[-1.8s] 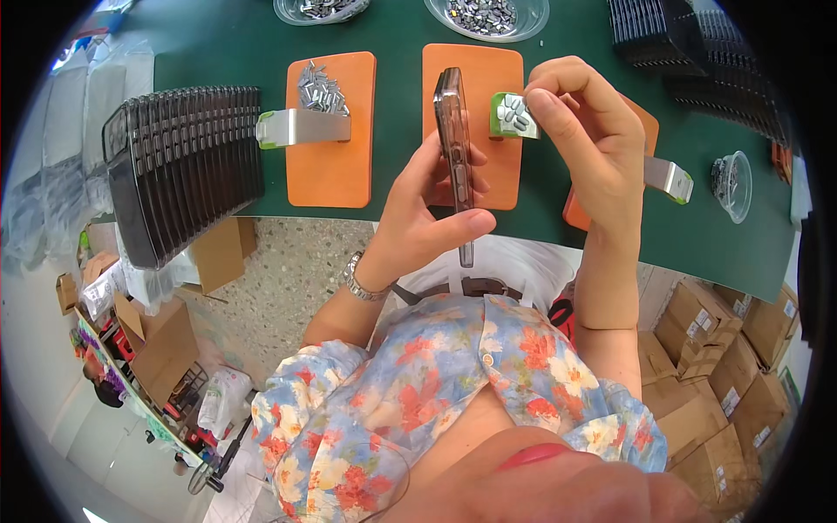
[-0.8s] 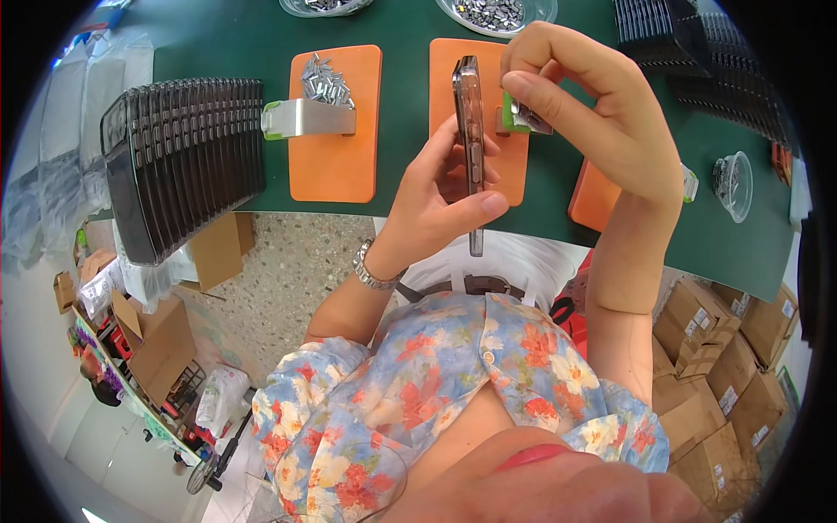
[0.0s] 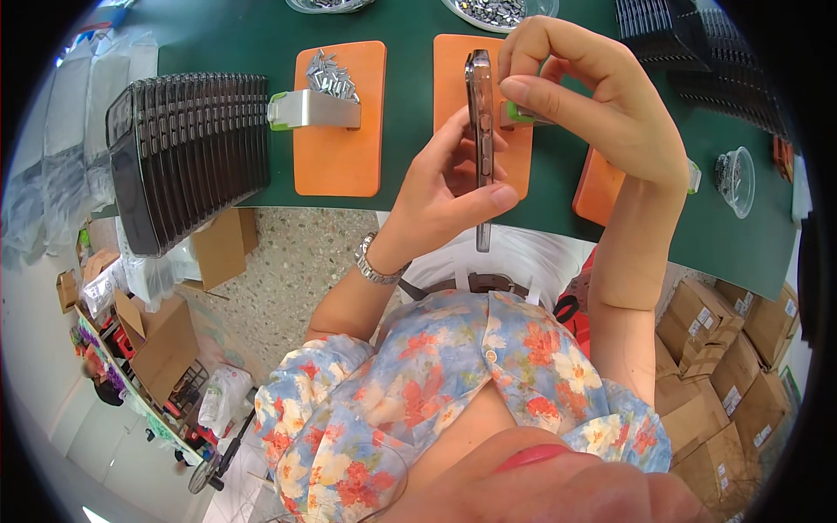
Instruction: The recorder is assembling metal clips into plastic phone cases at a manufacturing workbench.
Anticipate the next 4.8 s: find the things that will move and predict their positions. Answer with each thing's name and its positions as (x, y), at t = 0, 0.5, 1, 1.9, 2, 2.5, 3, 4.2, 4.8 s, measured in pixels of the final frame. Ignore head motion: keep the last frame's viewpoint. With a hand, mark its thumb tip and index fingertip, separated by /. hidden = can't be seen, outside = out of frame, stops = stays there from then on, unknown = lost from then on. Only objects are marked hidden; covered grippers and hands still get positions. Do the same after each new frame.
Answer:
clear phone case with black back: (481, 141) (504, 159) (470, 153) (379, 199) (367, 196) (410, 182) (402, 183) (419, 152) (594, 207)
long silver metal clip: hidden hidden hidden hidden hidden (571, 132) (614, 183) (568, 124) (616, 100)
left hand: (517, 196)/(494, 115) (539, 212)/(506, 116) (498, 180)/(484, 112) (417, 292)/(403, 163) (387, 300)/(404, 156) (413, 294)/(440, 138) (408, 294)/(446, 156) (423, 252)/(450, 126) (569, 278)/(596, 168)
right hand: (511, 87)/(531, 88) (523, 56)/(545, 95) (478, 47)/(513, 88) (351, 254)/(399, 156) (457, 250)/(478, 204) (587, 141)/(591, 128) (612, 199)/(633, 134) (580, 129)/(572, 109) (690, 195)/(649, 139)

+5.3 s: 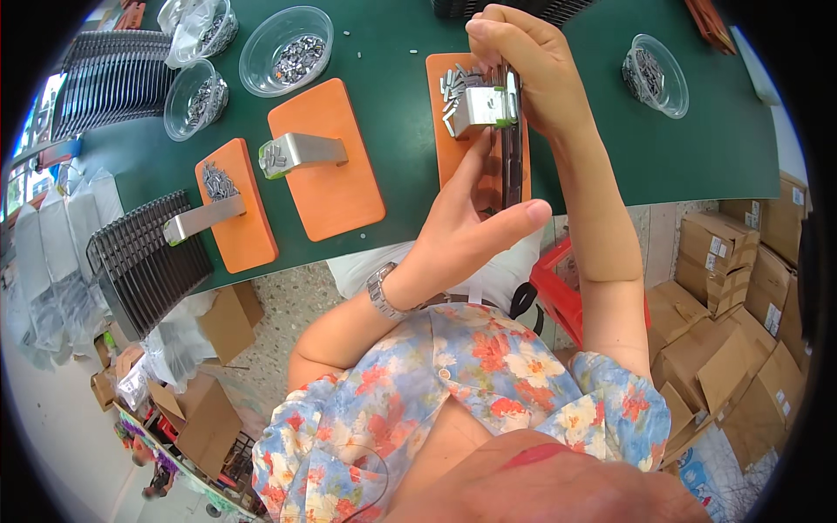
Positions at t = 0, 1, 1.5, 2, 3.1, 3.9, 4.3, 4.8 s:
clear phone case with black back: (509, 146) (500, 69) (559, 140) (501, 151) (236, 200) (178, 210) stops
left hand: (546, 214)/(499, 139) (533, 103)/(506, 82) (584, 185)/(561, 152) (512, 231)/(463, 134) (270, 194)/(216, 200) (354, 90)/(317, 59) (391, 41)/(323, 10) (384, 36)/(309, 24)
right hand: (473, 28)/(487, 56) (471, 6)/(483, 26) (560, 80)/(562, 95) (540, 125)/(535, 140) (518, 134)/(498, 147) (489, 218)/(478, 227) (498, 235)/(486, 240) (505, 217)/(498, 222)

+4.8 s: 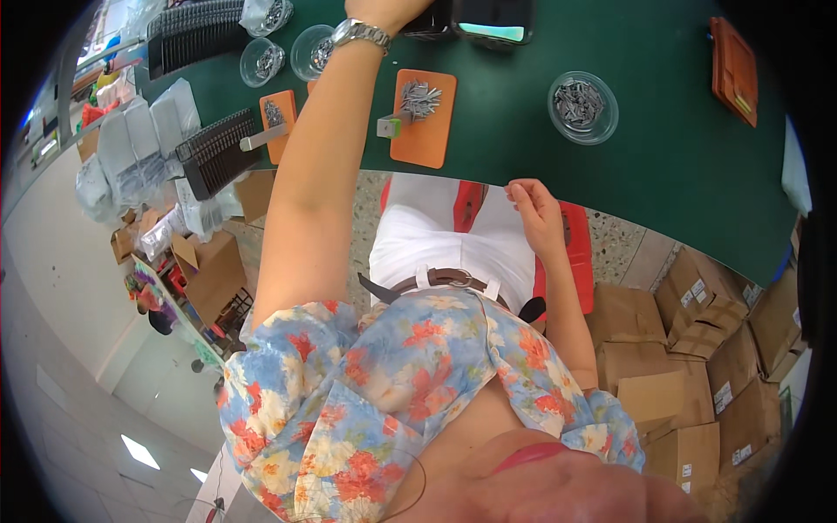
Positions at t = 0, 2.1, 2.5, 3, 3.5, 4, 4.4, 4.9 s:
clear phone case with black back: hidden (434, 225) (443, 229) (487, 247) (521, 174) (524, 171) (518, 173) (559, 208)
left hand: outside (451, 252)/(427, 176) (456, 258)/(443, 179) (467, 262)/(529, 236) (538, 239)/(527, 174) (542, 210)/(535, 185) (540, 212)/(539, 193) (535, 264)/(577, 248)
right hand: (517, 188)/(510, 188) (519, 159)/(509, 145) (528, 146)/(522, 133) (570, 186)/(543, 192) (525, 87)/(532, 121) (504, 85)/(525, 116) (504, 88)/(524, 121) (622, 149)/(568, 125)

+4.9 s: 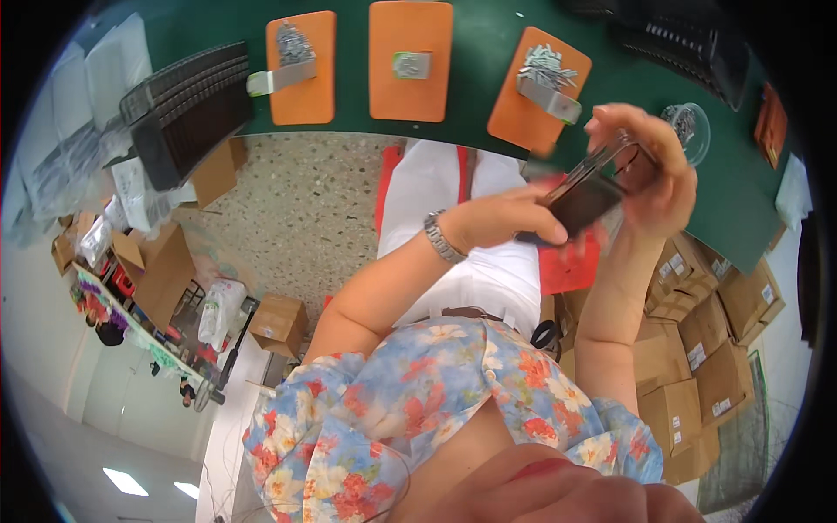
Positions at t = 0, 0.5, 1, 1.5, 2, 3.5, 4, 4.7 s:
clear phone case with black back: (595, 190) (474, 209) (445, 160) (434, 128) (445, 137) (492, 131) (500, 127) (379, 167)
left hand: (565, 240)/(595, 225) (499, 255)/(467, 177) (469, 193)/(443, 140) (465, 161)/(424, 104) (475, 167)/(445, 112) (516, 153)/(494, 119) (528, 150)/(506, 113) (373, 174)/(398, 142)
right hand: (668, 151)/(622, 116) (498, 154)/(482, 155) (500, 91)/(503, 81) (483, 70)/(483, 67) (530, 107)/(540, 102) (506, 74)/(519, 95) (516, 69)/(520, 92) (533, 170)/(525, 174)

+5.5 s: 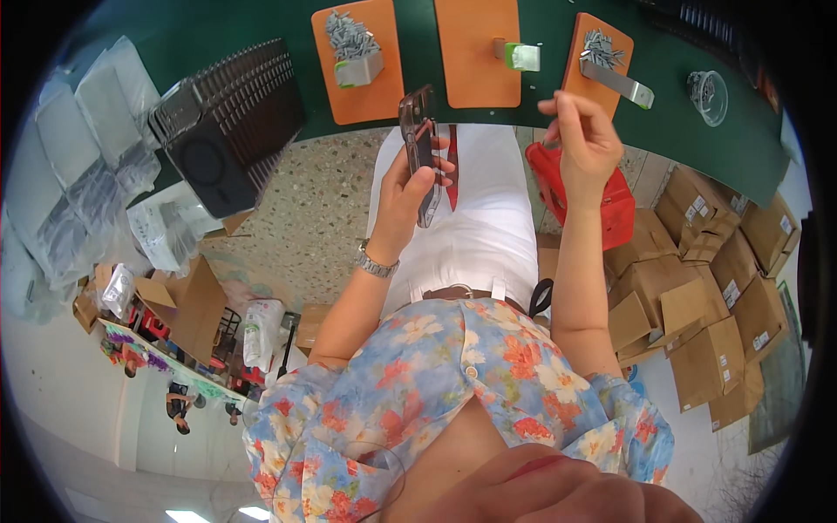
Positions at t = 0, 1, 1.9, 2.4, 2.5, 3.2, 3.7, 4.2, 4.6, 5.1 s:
clear phone case with black back: (420, 153) hidden hidden (428, 154) (433, 151) (417, 159) (460, 146) (443, 138) (419, 107) (410, 90)
pinch of small metal clips: hidden hidden hidden hidden hidden hidden hidden outside (456, 52) (424, 60)
right hand: (566, 100)/(557, 99) (511, 92)/(515, 88) (530, 58)/(532, 53) (554, 60)/(550, 56) (543, 61)/(543, 60) (533, 29)/(531, 21) outside outside (491, 57)/(485, 46) (463, 60)/(454, 46)

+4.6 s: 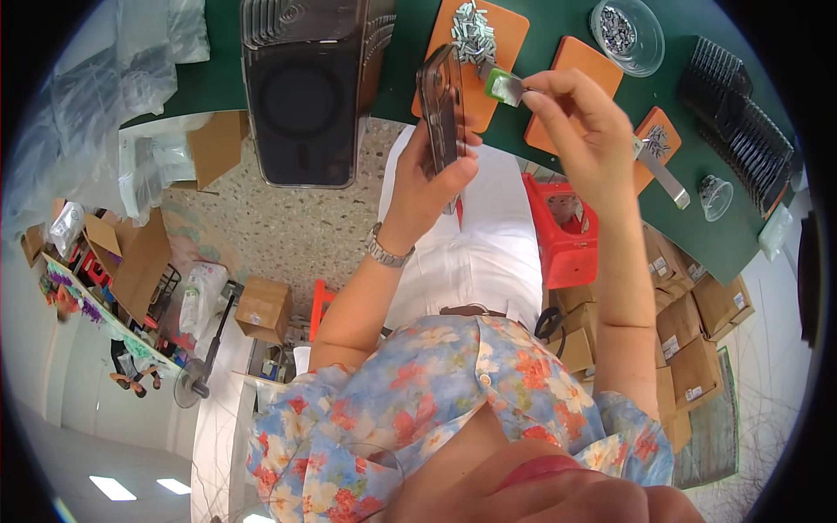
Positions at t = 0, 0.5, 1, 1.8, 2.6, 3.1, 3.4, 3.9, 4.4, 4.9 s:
clear phone case with black back: (442, 118) (444, 100) (435, 137) (409, 109) (431, 101) (451, 103) (450, 107) (467, 97) (473, 101) (466, 104)
pinch of small metal clips: (521, 89) (487, 85) (488, 85) (488, 85) (488, 85) (488, 85) (488, 85) (488, 85) (488, 85) hidden
left hand: (476, 163)/(461, 110) (480, 150)/(460, 85) (465, 191)/(465, 99) (467, 188)/(424, 63) (481, 179)/(436, 72) (484, 154)/(455, 93) (477, 147)/(460, 102) (498, 142)/(462, 85) (505, 142)/(469, 84) (499, 143)/(464, 87)
right hand: (534, 98)/(532, 86) (507, 91)/(504, 75) (519, 88)/(511, 70) (509, 78)/(502, 69) (498, 59)/(512, 68) (509, 61)/(522, 61) (501, 62)/(519, 65) (508, 35)/(498, 29) (530, 38)/(514, 11) (495, 45)/(477, 33)

